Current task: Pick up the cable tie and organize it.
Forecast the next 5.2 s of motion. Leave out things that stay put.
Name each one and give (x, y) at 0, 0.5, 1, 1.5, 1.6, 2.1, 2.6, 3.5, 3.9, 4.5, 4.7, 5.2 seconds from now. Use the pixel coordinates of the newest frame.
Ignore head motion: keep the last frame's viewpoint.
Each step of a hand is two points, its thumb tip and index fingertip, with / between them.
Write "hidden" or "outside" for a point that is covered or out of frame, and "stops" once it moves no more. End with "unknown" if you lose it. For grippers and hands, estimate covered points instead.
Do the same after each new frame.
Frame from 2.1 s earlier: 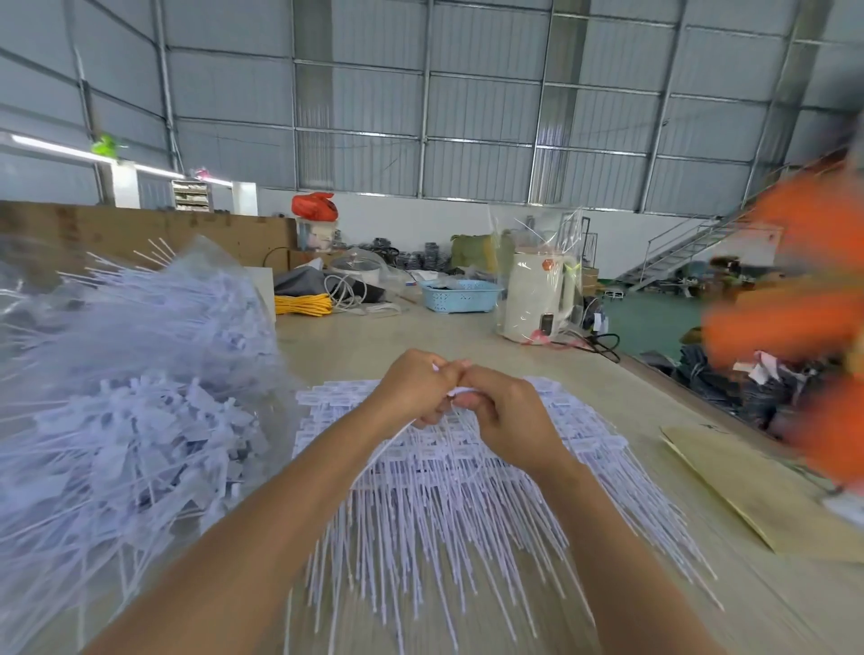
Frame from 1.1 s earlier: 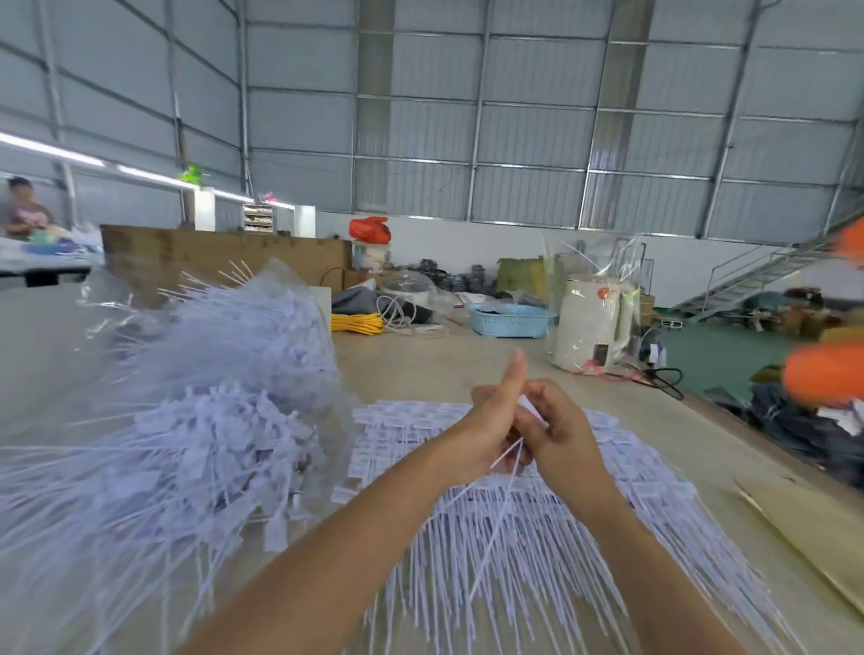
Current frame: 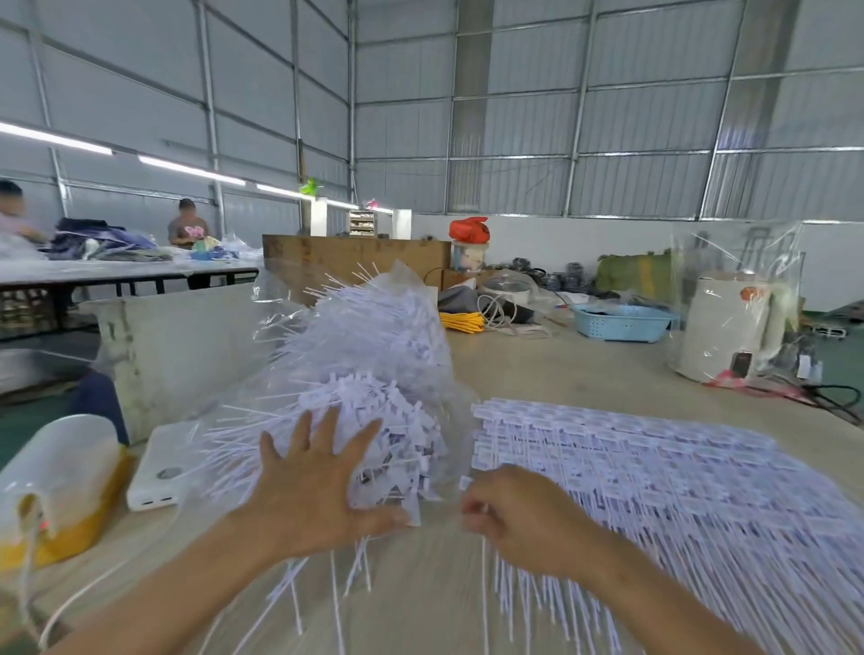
clear plastic bag of white cable ties: (351, 398) (352, 391) (353, 389) (354, 383) (354, 384) (354, 383) (358, 385) (388, 385) stops
left hand: (404, 508)/(375, 410) (404, 466)/(398, 418) (416, 464)/(414, 410) (376, 441)/(383, 396) (396, 460)/(397, 405) (382, 467)/(385, 410) (386, 469)/(398, 428) (391, 463)/(409, 422) (393, 454)/(383, 457) (581, 435)/(553, 397) (589, 451)/(548, 419) (531, 428)/(517, 430)
right hand: (460, 507)/(459, 508) (454, 479)/(421, 471) (466, 461)/(444, 451) (420, 528)/(415, 530) (436, 536)/(446, 539) (423, 465)/(410, 417) (420, 434)/(470, 371) (545, 412)/(565, 392) (643, 429)/(650, 416) (666, 455)/(676, 436) (697, 474)/(705, 452) (643, 452)/(642, 438)

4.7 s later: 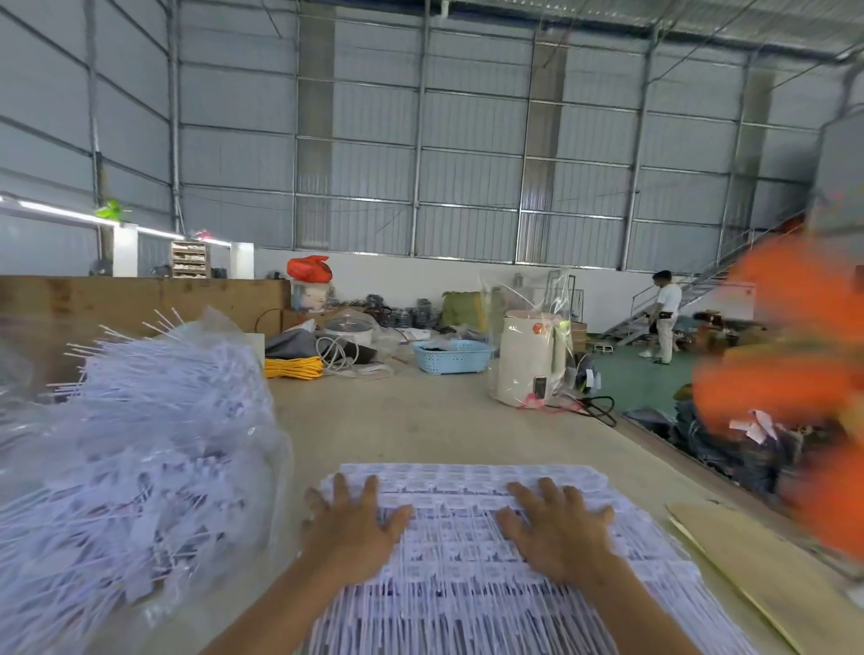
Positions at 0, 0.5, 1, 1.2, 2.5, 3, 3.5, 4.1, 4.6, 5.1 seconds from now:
strip of white tagged cable ties: hidden (450, 485) (402, 489) (406, 486) (433, 484) (443, 490) (549, 511) (548, 511) (565, 512) (568, 525)
small bunch of white cable ties: hidden hidden hidden hidden (369, 471) (369, 483) (164, 240) (193, 475) hidden hidden
left hand: (407, 504)/(371, 474) (348, 491)/(333, 496) (345, 455)/(348, 489) (349, 450)/(359, 477) (379, 460)/(398, 468) (389, 452)/(392, 481) (153, 187)/(188, 225) (208, 464)/(200, 448) (450, 463)/(455, 488) (448, 474)/(443, 498)
right hand: (500, 506)/(509, 481) (453, 497)/(455, 480) (373, 483)/(382, 487) (371, 482)/(378, 490) (399, 483)/(406, 475) (396, 482)/(407, 488) (442, 464)/(441, 463) (433, 469)/(432, 466) (453, 490)/(445, 445) (458, 501)/(472, 518)

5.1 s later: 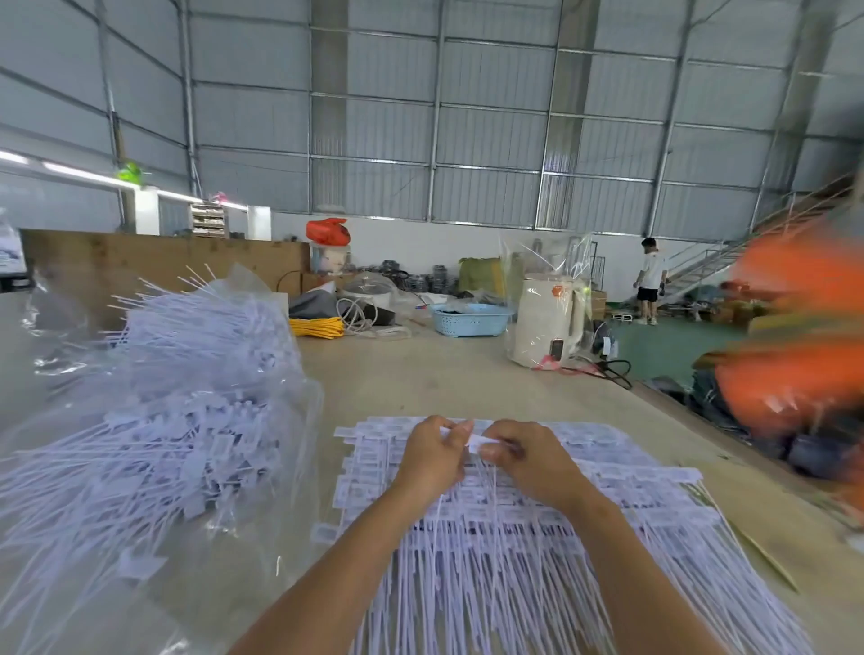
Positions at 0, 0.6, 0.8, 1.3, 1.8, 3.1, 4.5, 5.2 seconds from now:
strip of white tagged cable ties: (581, 466) (624, 451) (601, 415) (563, 457) (564, 460) (587, 469) (491, 399) (497, 436)
small bunch of white cable ties: hidden (418, 421) (444, 434) (431, 424) (433, 421) (236, 426) hidden hidden
left hand: (468, 418)/(463, 440) (439, 390)/(431, 406) (440, 406)/(458, 426) (436, 395)/(453, 415) (459, 397)/(458, 422) (241, 439)/(269, 411) (388, 386)/(397, 391) (453, 389)/(457, 412)
right hand: (477, 442)/(490, 458) (524, 398)/(524, 416) (493, 371)/(489, 394) (456, 417)/(456, 402) (466, 419)/(465, 439) (487, 417)/(496, 443) (606, 375)/(621, 439) (471, 417)/(472, 435)

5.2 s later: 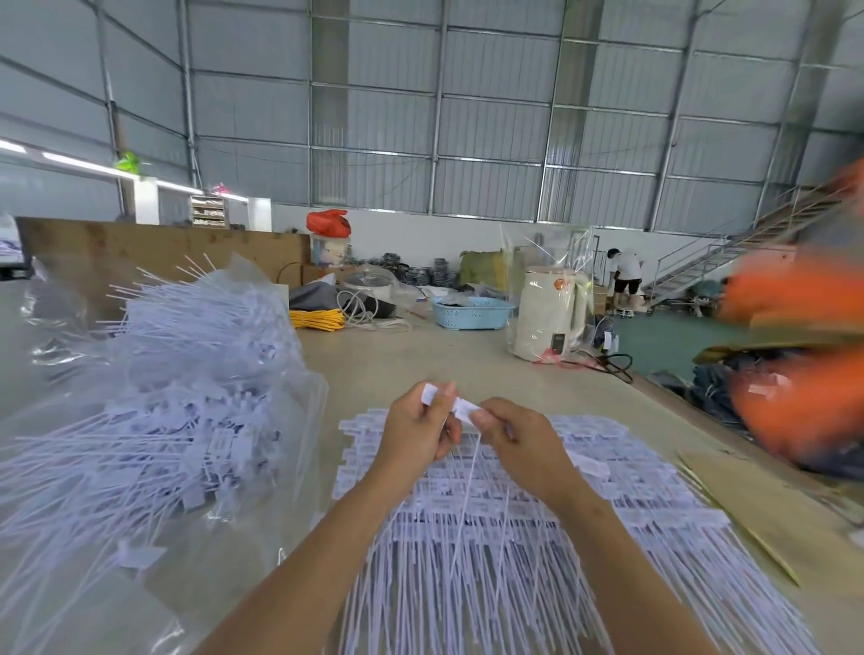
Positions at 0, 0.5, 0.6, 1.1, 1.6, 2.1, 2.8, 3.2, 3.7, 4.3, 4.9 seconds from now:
strip of white tagged cable ties: (499, 429) (551, 434) (569, 423) (490, 434) (492, 439) (550, 447) (528, 453) (521, 432) (495, 427) (484, 431) (516, 401)
small bunch of white cable ties: hidden (427, 408) (394, 393) (454, 424) (435, 420) (427, 414) (233, 398) hidden hidden hidden hidden
left hand: (454, 381)/(459, 405) (444, 387)/(437, 416) (410, 365)/(411, 387) (444, 376)/(483, 428) (462, 398)/(461, 418) (464, 395)/(447, 413) (248, 400)/(237, 404) (307, 354)/(290, 341) (474, 405)/(484, 425) (463, 402)/(471, 421) (420, 392)/(438, 400)
right hand: (473, 409)/(474, 428) (501, 404)/(506, 424) (537, 388)/(541, 412) (477, 410)/(461, 397) (470, 425)/(481, 451) (488, 422)/(506, 445) (509, 422)/(521, 449) (506, 403)/(513, 430) (495, 422)/(491, 393) (480, 429)/(490, 450) (502, 391)/(507, 404)

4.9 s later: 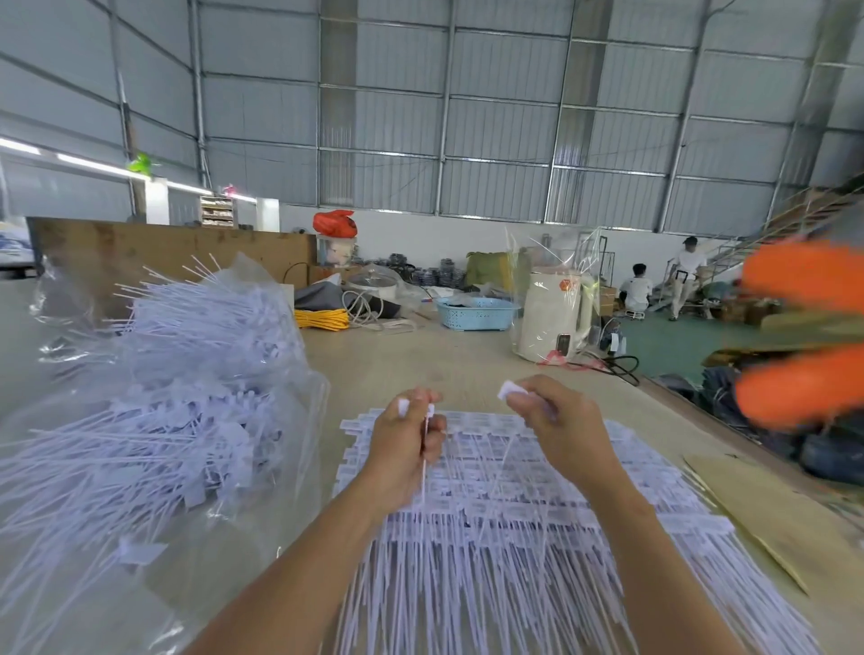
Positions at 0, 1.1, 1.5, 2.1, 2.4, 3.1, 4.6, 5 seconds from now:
strip of white tagged cable ties: (520, 402) (481, 433) (472, 439) (538, 422) (514, 437) (499, 421) (569, 396) (475, 441)
small bunch of white cable ties: (421, 419) (444, 420) (435, 423) (458, 341) (238, 304) hidden hidden hidden
left hand: (423, 392)/(441, 401) (463, 410)/(463, 430) (463, 401)/(458, 440) (495, 294)/(494, 352) (286, 307)/(271, 334) (341, 353)/(332, 342) (455, 398)/(450, 430) (467, 390)/(504, 428)
right hand: (506, 392)/(511, 405) (476, 434)/(474, 402) (469, 433)/(477, 462) (535, 407)/(537, 434) (508, 416)/(516, 443) (493, 404)/(489, 420) (568, 386)/(565, 407) (470, 413)/(461, 425)

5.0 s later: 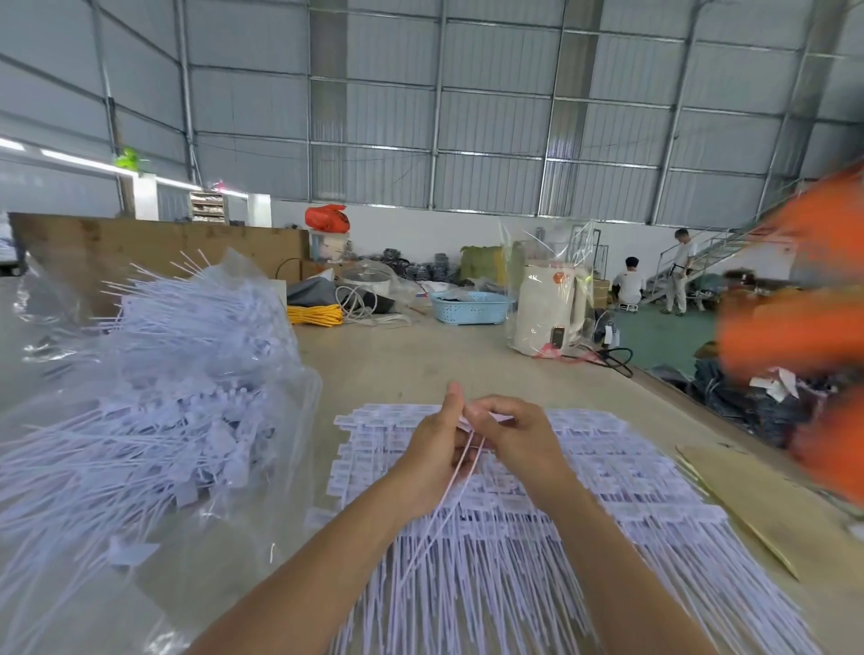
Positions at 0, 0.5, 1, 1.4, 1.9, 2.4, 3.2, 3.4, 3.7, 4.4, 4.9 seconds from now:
strip of white tagged cable ties: (470, 435) (353, 248) (203, 401) hidden hidden hidden hidden hidden hidden hidden hidden
strip of white tagged cable ties: hidden hidden (454, 412) (454, 412) (453, 383) (508, 332) (569, 491) (566, 487) (562, 492) (629, 486) (602, 517)
left hand: (461, 383)/(499, 420) (368, 256)/(369, 275) (192, 416)/(216, 385) (389, 394)/(419, 385) (381, 363)/(385, 352) (358, 314)/(341, 293) (420, 402)/(434, 419) (427, 400)/(432, 430) (432, 401)/(433, 419) (419, 380)/(428, 396) (459, 410)/(461, 431)
right hand: (465, 406)/(455, 419) (493, 384)/(474, 389) (478, 408)/(471, 413) (469, 444)/(465, 442) (481, 415)/(481, 378) (529, 362)/(557, 333) (435, 429)/(444, 454) (435, 431)/(434, 444) (438, 431)/(437, 444) (461, 412)/(472, 431) (450, 445)/(453, 402)

